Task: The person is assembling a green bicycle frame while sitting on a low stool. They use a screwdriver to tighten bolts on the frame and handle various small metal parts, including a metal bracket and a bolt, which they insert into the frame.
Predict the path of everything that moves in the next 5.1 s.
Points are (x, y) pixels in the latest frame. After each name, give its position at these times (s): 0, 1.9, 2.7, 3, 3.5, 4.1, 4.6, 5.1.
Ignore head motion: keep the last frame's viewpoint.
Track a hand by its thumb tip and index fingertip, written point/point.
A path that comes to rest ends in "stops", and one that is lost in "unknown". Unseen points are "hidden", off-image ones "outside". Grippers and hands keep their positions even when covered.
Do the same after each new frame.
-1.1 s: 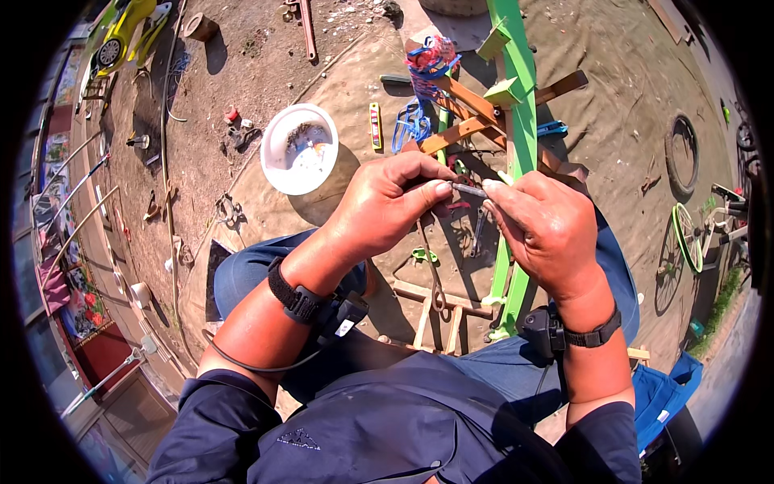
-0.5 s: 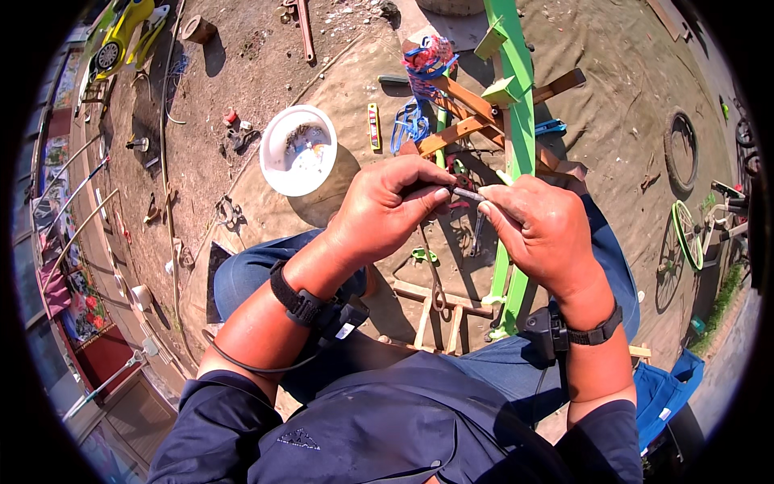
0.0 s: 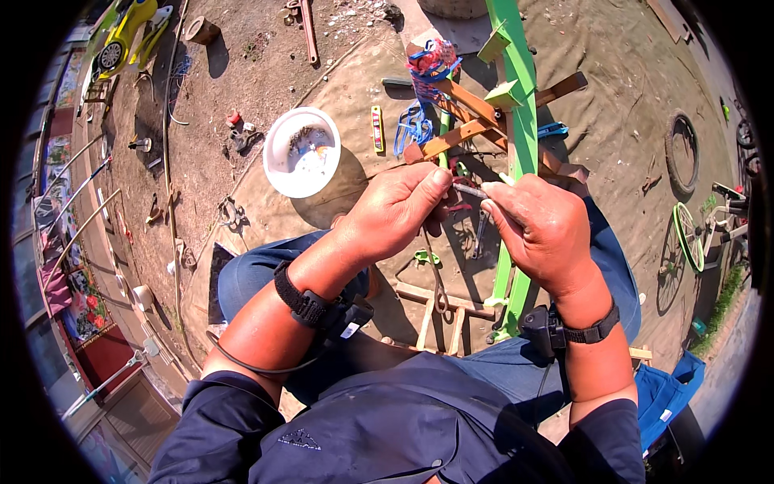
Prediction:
dark metal axle rod: (474, 191) (472, 201) (509, 180) (510, 174) (511, 174) (437, 194) (440, 174) (443, 169)
left hand: (446, 177)/(450, 202) (466, 216)/(475, 201) (475, 220)/(480, 222) (469, 214)/(473, 233) (467, 208)/(473, 219) (328, 125)/(333, 123) (296, 158)/(292, 163) (308, 171)/(306, 168)
right hand: (493, 205)/(495, 192) (477, 211)/(458, 211) (529, 172)/(505, 157) (554, 153)/(530, 133) (566, 149)/(546, 132) (483, 204)/(471, 211) (470, 177)/(463, 194) (463, 168)/(461, 184)

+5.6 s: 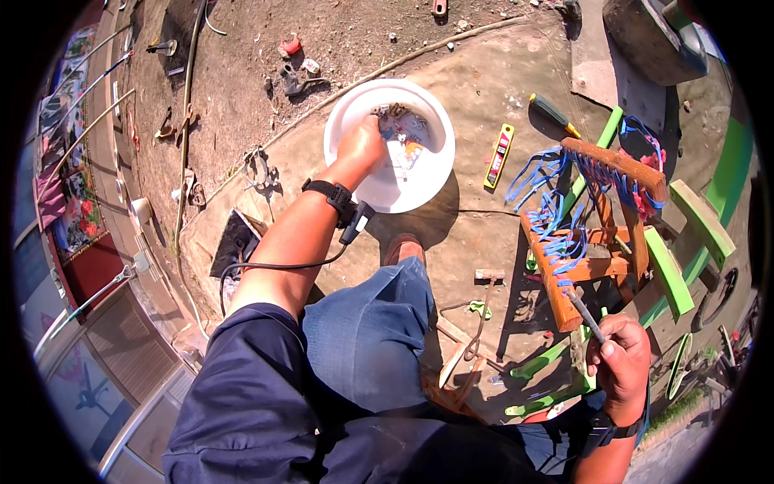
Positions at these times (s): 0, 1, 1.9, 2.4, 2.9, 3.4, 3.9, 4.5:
dark metal axle rod: (588, 318) (587, 310) (606, 373) (611, 431) (604, 435) (602, 433) (599, 434) (597, 437)
left hand: (377, 138)/(376, 128) (392, 143)/(389, 137) (592, 346)/(596, 307) (589, 431)/(608, 408) (584, 435)/(603, 410) (585, 425)/(588, 405) (582, 429)/(592, 411) (574, 441)/(593, 432)
right hand: (608, 342)/(599, 339) (608, 329)/(599, 327) (611, 406)/(620, 396) (611, 437)/(620, 437) (609, 441)/(618, 447) (607, 442)/(615, 453) (608, 446)/(612, 438) (610, 440)/(598, 434)

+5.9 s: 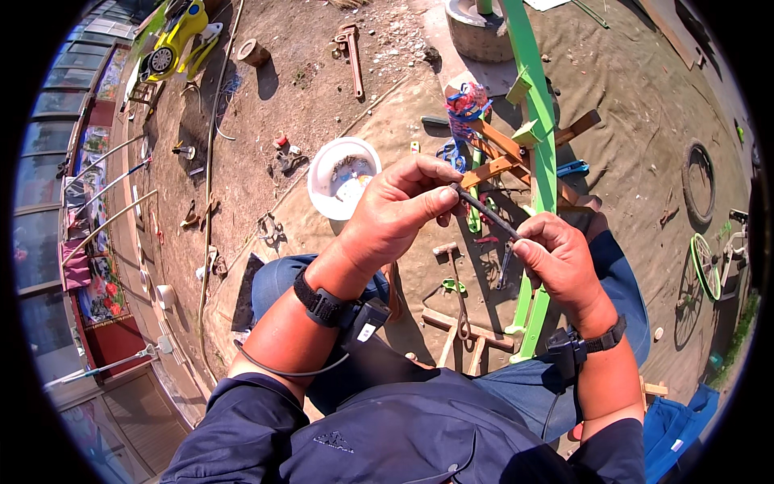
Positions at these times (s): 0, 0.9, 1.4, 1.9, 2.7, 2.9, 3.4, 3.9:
left hand: (448, 196)/(454, 173) (442, 192)/(457, 173) (438, 185)/(446, 175) (439, 183)/(452, 171) (454, 177)/(465, 177) (458, 179)/(470, 177) (466, 181)/(470, 184) (468, 178)/(459, 203)
right hand: (518, 245)/(519, 244) (520, 239)/(509, 258) (517, 239)/(506, 257) (515, 237)/(502, 256) (515, 240)/(512, 244) (519, 239)/(512, 252) (522, 229)/(521, 232) (527, 220)/(530, 211)

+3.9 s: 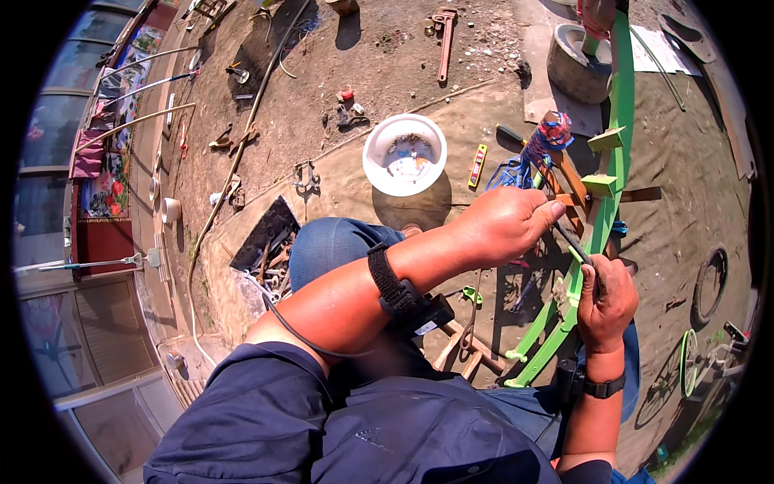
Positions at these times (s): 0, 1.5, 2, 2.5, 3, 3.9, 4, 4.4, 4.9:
dark metal axle rod: (573, 244) (560, 218) (539, 198) hidden hidden (405, 163) stops
left hand: (559, 208)/(537, 227) (525, 177)/(532, 190) (509, 158)/(516, 167) (393, 147)/(397, 146) (396, 166)/(391, 167) (510, 290)/(511, 274) (499, 284)/(499, 266) (515, 279)/(512, 262) unknown
right hand: (588, 265)/(594, 258) (626, 258)/(608, 245) (620, 251)/(605, 236) (600, 255)/(595, 240) (601, 255)/(597, 242) (592, 276)/(602, 266) (578, 285)/(594, 273) (567, 302)/(575, 292) (560, 312)/(575, 300)

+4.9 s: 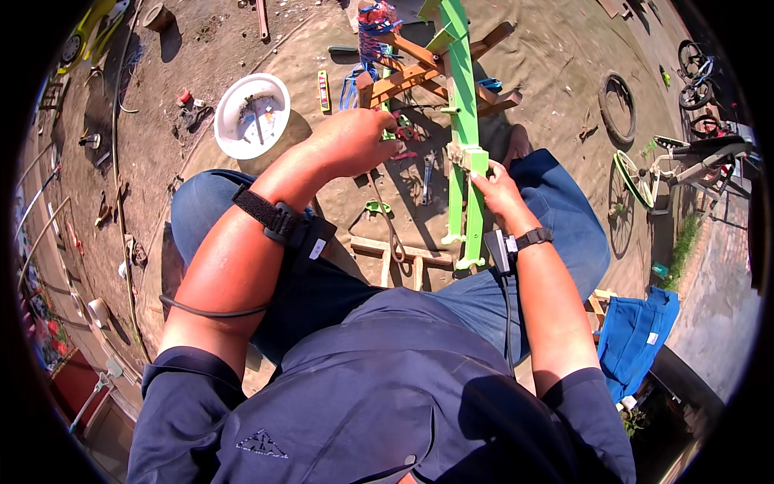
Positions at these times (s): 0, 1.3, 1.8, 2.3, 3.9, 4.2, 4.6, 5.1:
right hand: (470, 176)/(481, 162) (483, 157)/(472, 158) (483, 153)/(477, 157) (648, 130)/(626, 121) (469, 20)/(456, 21) (397, 22)/(400, 30) (383, 33)/(388, 41) (365, 47)/(371, 52)

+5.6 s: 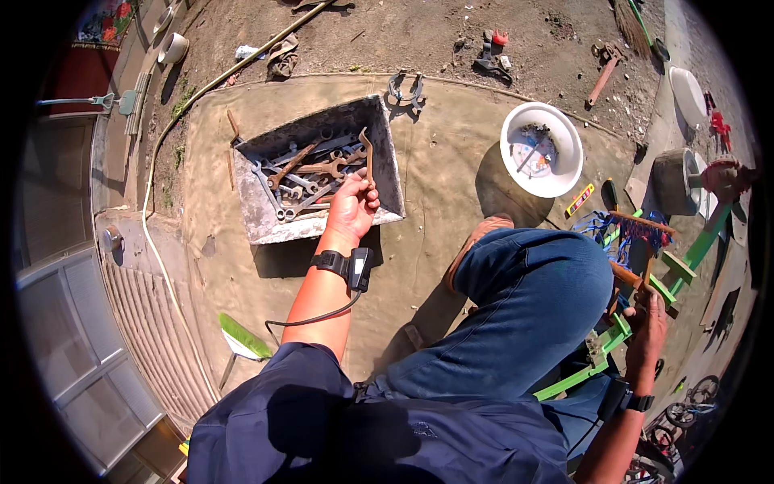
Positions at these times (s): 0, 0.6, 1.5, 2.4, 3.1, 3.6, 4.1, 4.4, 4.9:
rusty offset ring wrench: (369, 162) (681, 390) (592, 353) (593, 354) (593, 353) (596, 357) (598, 375) (597, 371) (589, 365)
left hand: (365, 180)/(368, 172) (625, 380)/(647, 360) (588, 337)/(592, 318) (586, 344)/(593, 324) (583, 347)/(587, 333) (583, 348)/(587, 334) (581, 345)/(585, 333) (581, 343)/(585, 331) (586, 341)/(576, 331)
right hand: (657, 296)/(646, 286) (694, 383)/(703, 339) (582, 349)/(578, 342) (584, 351)/(586, 338) (583, 350)/(580, 340) (585, 353)/(586, 340) (585, 379)/(588, 360) (585, 374)/(586, 359) (582, 363)/(577, 357)

